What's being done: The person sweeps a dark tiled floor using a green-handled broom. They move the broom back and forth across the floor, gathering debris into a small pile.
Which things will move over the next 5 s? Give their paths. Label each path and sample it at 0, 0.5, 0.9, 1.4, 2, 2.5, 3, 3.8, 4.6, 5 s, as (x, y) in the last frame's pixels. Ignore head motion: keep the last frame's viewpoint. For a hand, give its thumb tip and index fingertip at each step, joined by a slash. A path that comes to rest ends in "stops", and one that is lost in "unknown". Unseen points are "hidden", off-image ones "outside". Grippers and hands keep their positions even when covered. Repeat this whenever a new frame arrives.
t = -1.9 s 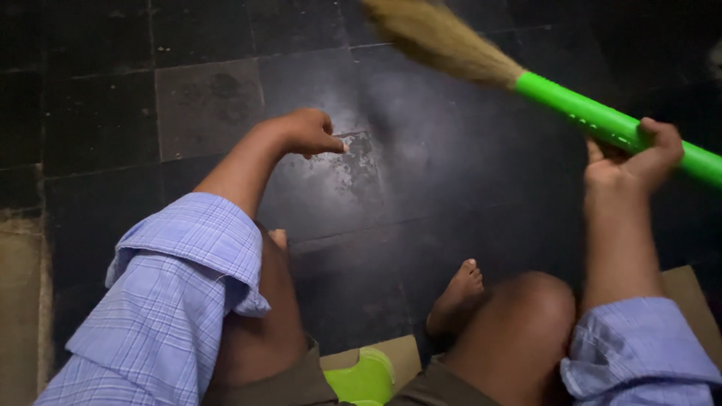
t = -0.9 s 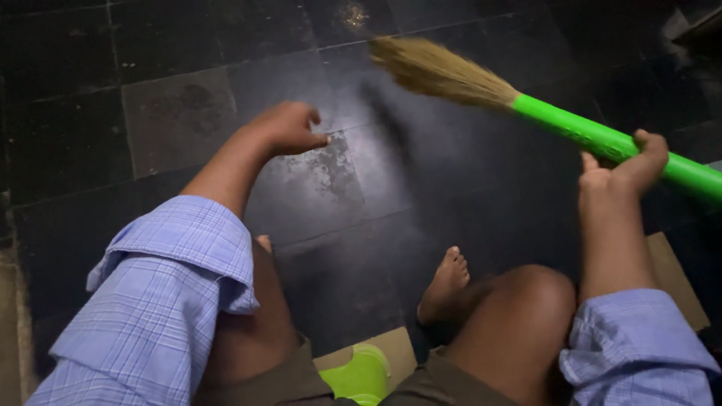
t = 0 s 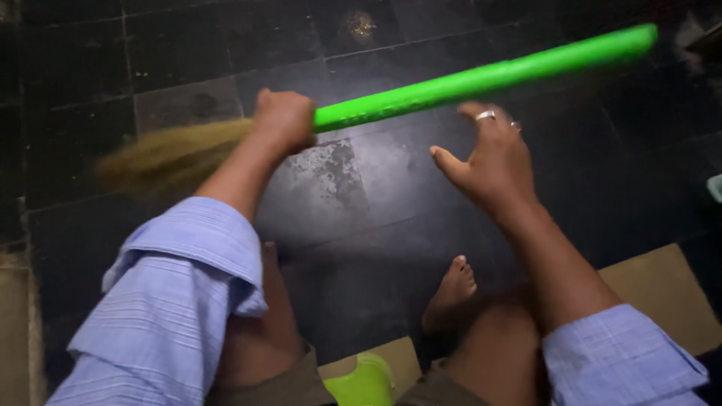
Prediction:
green-handled grass broom: (344, 115) (345, 126) (450, 50) (499, 163) (502, 231) (494, 213) (485, 172) (455, 104) (455, 238) (524, 257)
left hand: (311, 140)/(306, 127) (318, 111)/(334, 106) (386, 135)/(374, 71) (359, 154)/(365, 152) (373, 168)/(386, 165) (394, 179)/(396, 166) (393, 179)/(385, 164) (369, 185)/(372, 164) (419, 166)/(416, 165) (406, 183)/(401, 170)
right hand: (435, 154)/(464, 113) (403, 205)/(408, 165) (416, 134)/(442, 112) (443, 139)/(430, 152) (407, 157)/(405, 177) (420, 148)/(418, 181) (412, 139)/(407, 171) (401, 125)/(397, 140) (415, 204)/(429, 181) (434, 203)/(425, 185)

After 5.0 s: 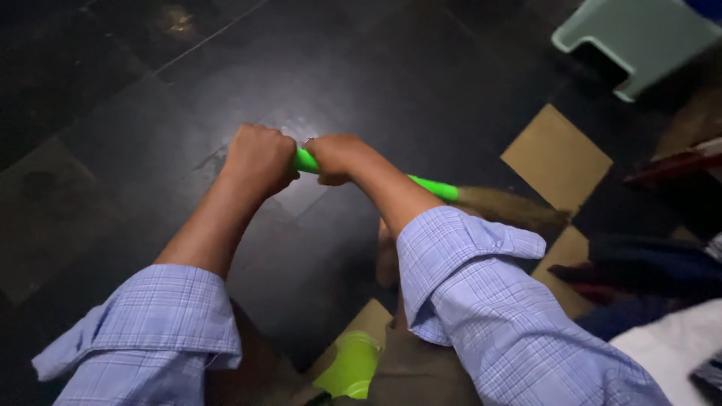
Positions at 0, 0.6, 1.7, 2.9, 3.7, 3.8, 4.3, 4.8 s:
green-handled grass broom: (431, 187) (310, 77) (304, 181) (254, 83) (449, 200) (323, 191) (420, 141) (321, 77)
left hand: (292, 171)/(279, 162) (289, 201)/(274, 199) (266, 183)/(284, 176) (260, 178)/(248, 196) (296, 200)/(305, 177) (301, 202)/(313, 183) (315, 191)/(298, 185) (307, 186)/(285, 193)
right hand: (329, 177)/(313, 164) (296, 165)/(282, 168) (327, 202)/(318, 185) (257, 156)/(240, 154) (342, 196)/(328, 175) (346, 206)/(333, 185) (347, 177)/(330, 171) (307, 156)/(295, 155)

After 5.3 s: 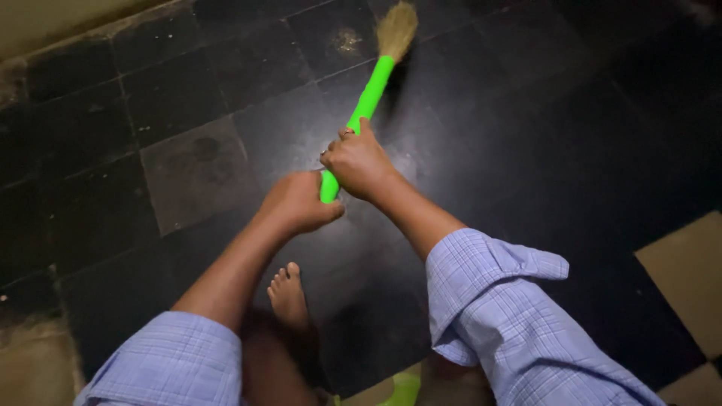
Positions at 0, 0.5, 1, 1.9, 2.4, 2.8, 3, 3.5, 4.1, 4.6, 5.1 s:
green-handled grass broom: (376, 86) (502, 262) (489, 259) (334, 104) (432, 144) (463, 281) (455, 243) (378, 116) (315, 100) (489, 270) (451, 249)
left hand: (337, 208)/(324, 200) (350, 211)/(367, 193) (377, 212)/(376, 194) (329, 214)/(311, 216) (305, 216)/(324, 195) (316, 213)/(332, 207) (331, 218)/(329, 204) (335, 200)/(314, 219) (317, 213)/(317, 214) (310, 233)/(336, 214) (325, 232)/(320, 215)
right hand: (337, 167)/(336, 167) (389, 213)/(392, 198) (413, 223)/(415, 211) (331, 173)/(325, 171) (352, 192)/(344, 181) (361, 229)/(358, 215) (373, 224)/(368, 207) (353, 177)/(348, 174) (306, 178)/(304, 176) (361, 233)/(358, 223) (371, 230)/(366, 212)

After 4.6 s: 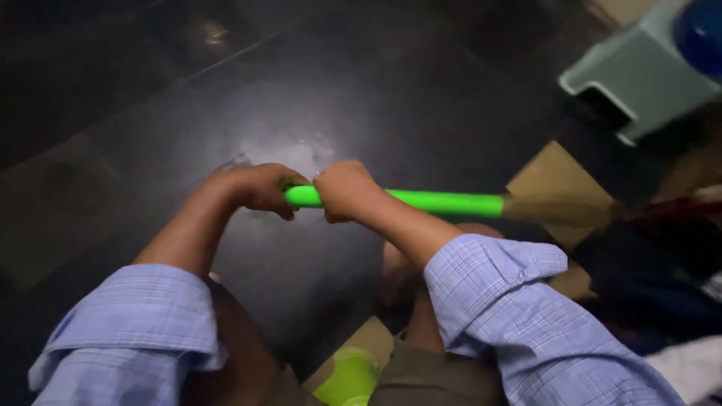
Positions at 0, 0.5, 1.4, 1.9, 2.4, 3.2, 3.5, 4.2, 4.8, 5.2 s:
green-handled grass broom: (457, 204) (422, 197) (335, 80) (470, 228) (436, 192) (207, 41) (64, 67) (101, 330) (119, 232) (173, 120)
left hand: (290, 218)/(309, 194) (304, 214)/(291, 201) (288, 194)/(284, 197) (309, 202)/(327, 194) (314, 209)/(303, 197) (276, 167)/(272, 155) (292, 164)/(285, 153) (250, 260)/(243, 257) (233, 214)/(231, 209) (271, 176)/(269, 140)
right hand: (337, 207)/(331, 198) (342, 204)/(331, 189) (307, 164)/(296, 159) (363, 209)/(355, 196) (353, 203)/(336, 192) (237, 91)/(232, 56) (198, 153)/(196, 150) (263, 244)/(251, 227) (256, 209)/(272, 190) (283, 167)/(312, 159)

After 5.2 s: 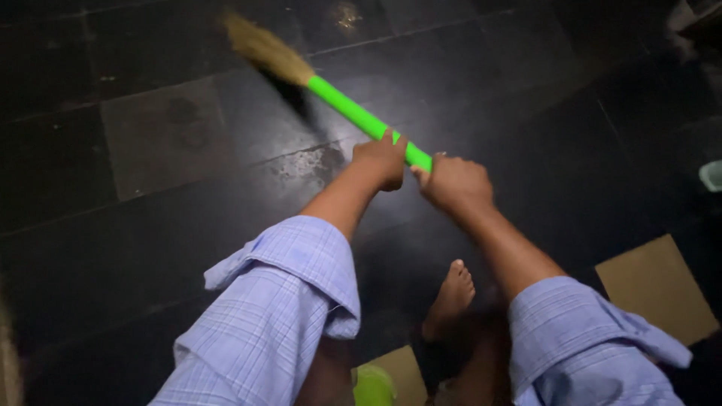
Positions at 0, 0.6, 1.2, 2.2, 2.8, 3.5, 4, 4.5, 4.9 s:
green-handled grass broom: (336, 99) (183, 218) (228, 228) (337, 97) (277, 241) (353, 110) (285, 137) (277, 221) (290, 134)
left hand: (392, 174)/(399, 142) (308, 200)/(305, 181) (332, 208)/(335, 190) (434, 144)/(434, 142) (366, 213)/(368, 208) (428, 171)/(430, 166) (391, 159)/(396, 157) (369, 188)/(373, 183) (382, 153)/(386, 142)
right hand: (414, 169)/(438, 171) (368, 183)/(380, 156) (362, 203)/(379, 181) (454, 158)/(477, 159) (403, 208)/(415, 191) (445, 172)/(470, 180) (422, 178)/(444, 168) (415, 186)/(429, 163) (431, 170)/(439, 156)

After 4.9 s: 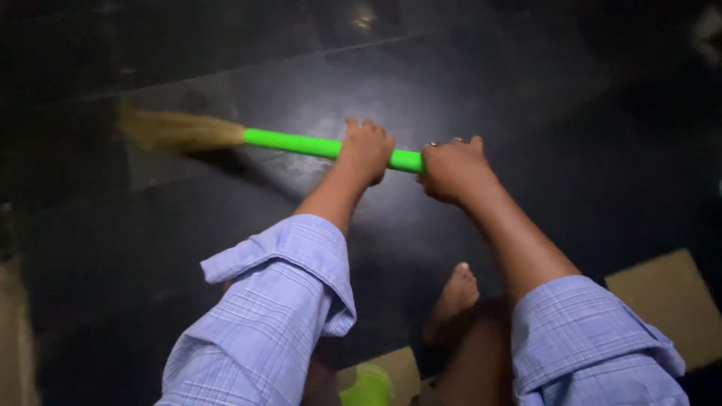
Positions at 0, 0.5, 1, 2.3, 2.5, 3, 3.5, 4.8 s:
green-handled grass broom: (282, 141) (326, 92) (210, 255) (372, 97) (342, 96) (209, 137) outside (545, 116)
left hand: (377, 159)/(382, 148) (392, 140)/(396, 136) (360, 194)/(363, 187) (454, 153)/(459, 150) (443, 153)/(446, 151) (419, 195)/(421, 189) (440, 175)/(464, 133) (504, 184)/(479, 176)
right hand: (422, 181)/(433, 166) (419, 179)/(442, 166) (423, 191)/(429, 156) (487, 188)/(508, 183) (482, 189)/(498, 174) (420, 225)/(431, 200) (449, 171)/(468, 176) (473, 152)/(474, 158)

